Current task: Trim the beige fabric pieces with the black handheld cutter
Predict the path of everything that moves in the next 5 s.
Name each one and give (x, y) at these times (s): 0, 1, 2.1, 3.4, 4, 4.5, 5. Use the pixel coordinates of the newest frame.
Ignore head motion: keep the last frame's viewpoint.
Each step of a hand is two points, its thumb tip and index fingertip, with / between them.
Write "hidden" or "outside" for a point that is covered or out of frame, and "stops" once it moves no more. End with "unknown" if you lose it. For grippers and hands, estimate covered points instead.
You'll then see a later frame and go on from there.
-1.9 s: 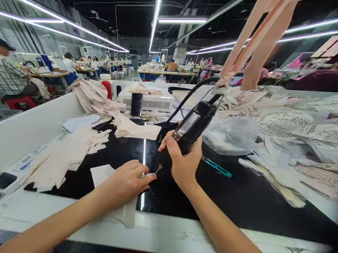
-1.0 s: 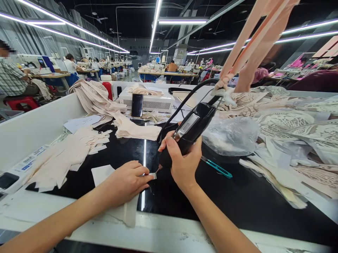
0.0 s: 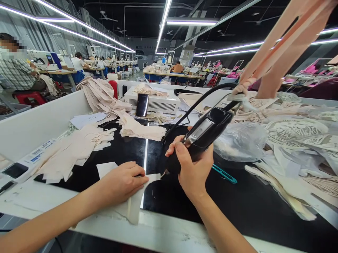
black handheld cutter: (201, 136) (191, 136) (198, 139) (209, 149) (212, 155) (209, 157) (206, 146)
beige fabric piece: (127, 193) (131, 193) (130, 192) (128, 185) (127, 182) stops
left hand: (145, 183)/(148, 183) (142, 182)/(148, 185) (144, 184)/(148, 185) (130, 186)/(146, 175) (134, 186)/(141, 190) (149, 206)/(147, 190) (151, 215)/(152, 189)
right hand: (173, 140)/(186, 138) (168, 138)/(180, 131) (171, 144)/(186, 132) (176, 150)/(193, 141) (175, 155)/(193, 154) (174, 159)/(191, 157) (175, 148)/(189, 147)

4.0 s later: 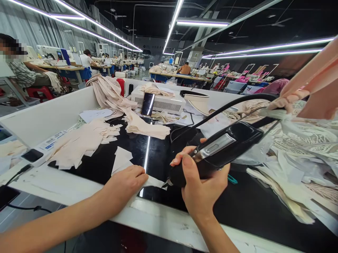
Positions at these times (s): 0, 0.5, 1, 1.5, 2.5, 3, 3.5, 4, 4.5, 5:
black handheld cutter: (215, 152) (213, 154) (210, 144) (194, 140) (182, 134) (178, 133) (175, 132) (186, 132) (204, 142) (211, 148)
beige fabric piece: (131, 176) (131, 174) (132, 174) (132, 172) (132, 171) (131, 170) (131, 170) (131, 168) (134, 172) (139, 177)
left hand: (137, 179)/(144, 184) (151, 199)/(149, 185) (152, 207)/(154, 183) (151, 207)/(154, 185) (146, 203)/(152, 188) (144, 202)/(153, 188) (145, 202)/(153, 188) (140, 192)/(153, 183) (134, 170)/(137, 168) (139, 170)/(136, 169)
right hand: (180, 151)/(197, 151) (179, 154)/(195, 153) (180, 144)/(194, 144) (170, 142)/(181, 141) (160, 137)/(171, 138) (158, 134)/(168, 133) (155, 134)/(166, 133) (165, 133)/(175, 135) (182, 141)/(191, 134) (184, 148)/(198, 138)

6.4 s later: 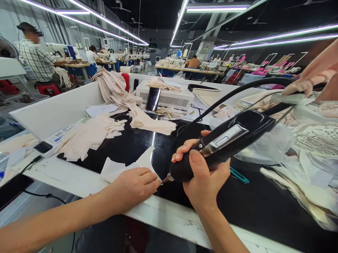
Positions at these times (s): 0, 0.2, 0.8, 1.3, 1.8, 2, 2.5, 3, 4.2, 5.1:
black handheld cutter: (221, 144) (220, 144) (215, 136) (208, 134) (203, 131) (202, 131) (215, 140) (214, 141) (206, 134) (199, 131)
beige fabric piece: (137, 172) (137, 172) (136, 170) (136, 170) (136, 169) (136, 169) (143, 189) stops
left hand: (155, 185)/(158, 185) (156, 185)/(159, 182) (155, 186)/(159, 182) (154, 189)/(160, 183) (154, 190)/(160, 183) (156, 191)/(160, 184) (154, 180)/(156, 182) (149, 176)/(152, 176) (151, 192)/(157, 180) (150, 180)/(154, 174)
right hand: (189, 147)/(203, 133) (188, 147)/(202, 134) (188, 137)/(201, 129) (184, 136)/(196, 131) (180, 131)/(194, 125) (177, 132)/(192, 125) (184, 142)/(199, 132) (182, 144)/(195, 140) (179, 137)/(194, 127) (173, 134)/(187, 130)

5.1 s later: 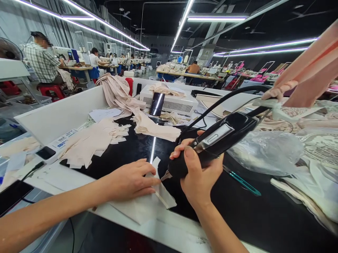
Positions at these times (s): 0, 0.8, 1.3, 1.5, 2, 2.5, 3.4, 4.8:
black handheld cutter: (212, 143) (213, 144) (210, 136) (206, 136) (199, 131) (195, 131) (243, 131) (243, 131)
beige fabric piece: (147, 199) (147, 200) (148, 200) (149, 200) (149, 202) (148, 202) (144, 192) (153, 125)
left hand: (156, 190)/(159, 184) (149, 180)/(154, 182) (152, 182)/(156, 183) (152, 183)/(156, 184) (152, 184)/(156, 184) (149, 183)/(155, 183) (166, 184)/(163, 183) (145, 117)/(145, 118)
right hand: (183, 144)/(197, 139) (183, 144)/(196, 142) (181, 137)/(197, 130) (178, 138)/(192, 132) (173, 134)/(188, 128) (173, 133)/(185, 129) (235, 171)/(251, 169) (172, 125)/(165, 123)

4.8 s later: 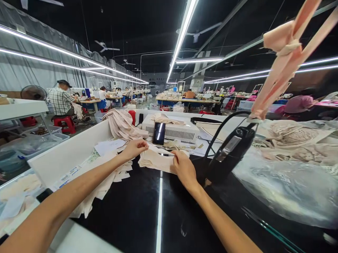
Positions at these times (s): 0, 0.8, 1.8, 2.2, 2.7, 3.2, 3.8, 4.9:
beige fabric piece: hidden hidden hidden (98, 172) (98, 172) (99, 170) (100, 168) (127, 219)
left hand: (147, 148)/(147, 149) (140, 161)/(143, 164) (155, 158)/(155, 150) (115, 152)/(114, 148) (109, 153)/(106, 151) (113, 151)/(111, 148) (115, 147)/(113, 146) (147, 195)/(131, 198)
right hand: (175, 156)/(168, 154) (171, 164)/(169, 162) (174, 164)/(166, 158) (170, 162)/(163, 159) (169, 163)/(161, 161) (167, 164)/(159, 162) (164, 165)/(155, 163) (129, 229)/(142, 229)

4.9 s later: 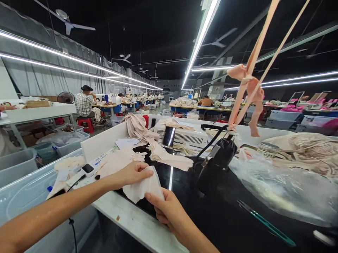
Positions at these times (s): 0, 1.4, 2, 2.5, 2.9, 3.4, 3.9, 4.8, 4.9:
black handheld cutter: (219, 160) (219, 160) (219, 158) (212, 157) stops
beige fabric piece: (144, 186) (168, 223) (172, 234) (175, 241) (174, 242) (174, 242) (174, 243) stops
left hand: (158, 173)/(145, 177) (178, 219)/(179, 223) (191, 234)/(186, 220) (192, 230)/(187, 216) (191, 229)/(186, 220) (191, 230)/(184, 219) stops
right hand: (145, 190)/(153, 199) (210, 220)/(213, 218) (194, 160)/(208, 153) (191, 158)/(205, 150) (192, 157)/(203, 151) stops

